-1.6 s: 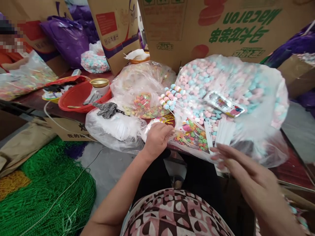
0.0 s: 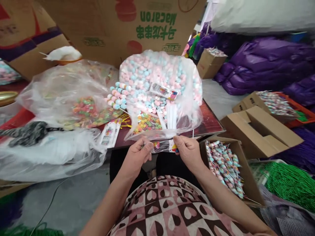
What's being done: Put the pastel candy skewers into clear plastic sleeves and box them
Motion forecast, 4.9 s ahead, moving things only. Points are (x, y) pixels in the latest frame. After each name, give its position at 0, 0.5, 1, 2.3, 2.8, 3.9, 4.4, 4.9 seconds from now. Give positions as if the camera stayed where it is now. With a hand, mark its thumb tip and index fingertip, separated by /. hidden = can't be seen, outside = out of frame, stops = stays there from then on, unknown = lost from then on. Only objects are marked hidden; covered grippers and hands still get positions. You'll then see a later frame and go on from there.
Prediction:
clear printed plastic sleeve: (163, 146) (159, 137) (149, 133) (150, 140) (154, 142) (147, 140) (129, 133) (118, 134)
pastel candy skewer: hidden hidden (208, 115) (186, 135) (184, 138) (168, 142) (151, 138) (137, 137)
left hand: (153, 141)/(150, 149) (147, 135)/(145, 145) (139, 131)/(139, 142) (137, 136)/(138, 145) (141, 138)/(143, 144) (119, 133)/(135, 123) (131, 125)/(135, 125) (128, 132)/(135, 132)
right hand: (174, 136)/(178, 151) (192, 131)/(196, 130) (213, 129)/(210, 133) (202, 142)/(201, 143) (205, 143)/(203, 142) (187, 147)/(187, 149) (165, 149)/(165, 150) (152, 145)/(152, 150)

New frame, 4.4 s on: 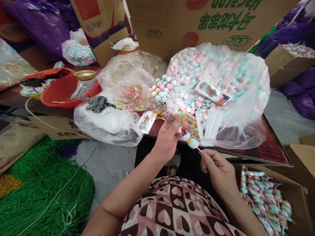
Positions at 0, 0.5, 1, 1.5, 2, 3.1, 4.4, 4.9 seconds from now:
clear printed plastic sleeve: (176, 126) (163, 123) (152, 115) (151, 113) (155, 119) (152, 126) (155, 122) (151, 127)
pastel candy skewer: (188, 137) (174, 131) (172, 131) (168, 130) (170, 131) (168, 135) (166, 131) (164, 137)
left hand: (183, 119)/(182, 119) (175, 124)/(179, 126) (158, 110)/(162, 112) (158, 113)/(167, 117) (159, 120)/(167, 114) (155, 113)/(157, 118) (164, 120)/(165, 126) (152, 116)/(156, 117)
right hand: (202, 154)/(199, 155) (189, 145)/(186, 149) (187, 146)/(186, 144) (179, 147)/(176, 151) (182, 146)/(179, 149) (185, 148)/(183, 148) (181, 149)/(180, 148) (176, 151)/(174, 154)

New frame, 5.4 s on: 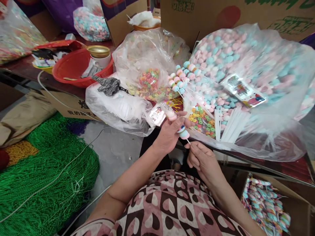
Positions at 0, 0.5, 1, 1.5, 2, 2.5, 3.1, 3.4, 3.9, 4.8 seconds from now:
clear printed plastic sleeve: (171, 116) (175, 116) (173, 117) (177, 111) (178, 114) (177, 113) (180, 119) (180, 119) (185, 117) (182, 113)
pastel candy skewer: (179, 127) (186, 128) (186, 129) (185, 126) (182, 124) (180, 119) (179, 117) (179, 118) (185, 117) (182, 114)
left hand: (184, 115)/(186, 116) (167, 100)/(171, 101) (172, 103)/(173, 106) (188, 115)/(191, 114) (193, 117)/(191, 121) (193, 120)/(193, 124) (194, 125)/(196, 122) (190, 116)/(192, 119) (197, 133)/(193, 140) (196, 125)/(200, 127)
right hand: (192, 143)/(186, 148) (201, 146)/(195, 150) (201, 147)/(195, 149) (193, 146)/(187, 147) (188, 145)/(184, 140) (189, 140)/(184, 138) (189, 138)/(186, 147) (189, 139)/(184, 142) (199, 138)/(196, 127) (188, 139)/(185, 151)

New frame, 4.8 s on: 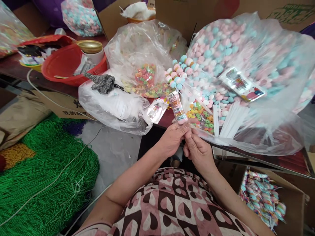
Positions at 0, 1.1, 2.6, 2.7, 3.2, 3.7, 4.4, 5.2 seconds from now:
clear printed plastic sleeve: (179, 110) (161, 99) (176, 104) (178, 104) (192, 114) (185, 108) (182, 133) (176, 113)
pastel candy skewer: (179, 111) (161, 99) (176, 104) (178, 104) (192, 114) (185, 108) (182, 133) (176, 113)
gold twist tie: hidden (172, 110) (175, 117) (175, 118) (180, 131) (181, 121) (189, 109) (174, 133)
left hand: (194, 122)/(197, 124) (159, 114)/(163, 122) (174, 112)/(176, 121) (175, 112)/(176, 123) (183, 127)/(179, 139) (181, 116)/(180, 127) (174, 135)/(186, 121) (179, 128)/(180, 126)
right hand: (185, 136)/(183, 149) (175, 107)/(174, 108) (179, 118)/(178, 120) (179, 118)/(179, 121) (182, 127)/(176, 125) (184, 120)/(181, 122) (194, 110)/(191, 115) (180, 133)/(178, 138)

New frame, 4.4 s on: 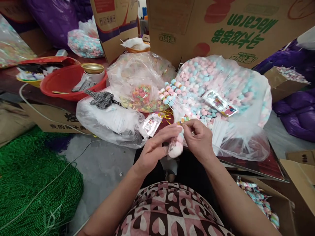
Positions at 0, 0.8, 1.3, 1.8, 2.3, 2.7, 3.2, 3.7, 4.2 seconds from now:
clear printed plastic sleeve: (176, 144) (171, 127) (212, 162) hidden hidden hidden hidden hidden hidden
pastel candy skewer: (176, 144) (171, 127) (212, 162) hidden hidden hidden hidden hidden hidden
gold twist tie: (181, 124) (170, 145) hidden hidden hidden hidden hidden hidden hidden
clear printed plastic sleeve: hidden hidden hidden hidden (152, 123) (153, 123) (187, 133) (189, 147) (186, 143)
left hand: (170, 147)/(179, 134) (174, 140)/(174, 138) (210, 174)/(210, 162) (191, 141)/(192, 136) (149, 119)/(146, 118) (148, 116)/(147, 118) (173, 133)/(176, 133) (183, 146)/(177, 152) (175, 138)/(175, 142)
right hand: (185, 124)/(183, 129) (175, 144)/(173, 149) (224, 171)/(214, 171) unknown

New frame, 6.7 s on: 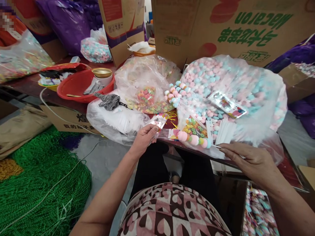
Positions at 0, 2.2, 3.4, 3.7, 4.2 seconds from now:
clear printed plastic sleeve: (166, 134) (176, 143) (174, 131) (172, 115) (170, 119)
pastel candy skewer: (194, 140) hidden (182, 141) (182, 133) (178, 131)
left hand: (158, 127)/(158, 131) (167, 133)/(167, 136) (161, 108)/(172, 111) (173, 121)/(179, 110) (182, 120)/(184, 123)

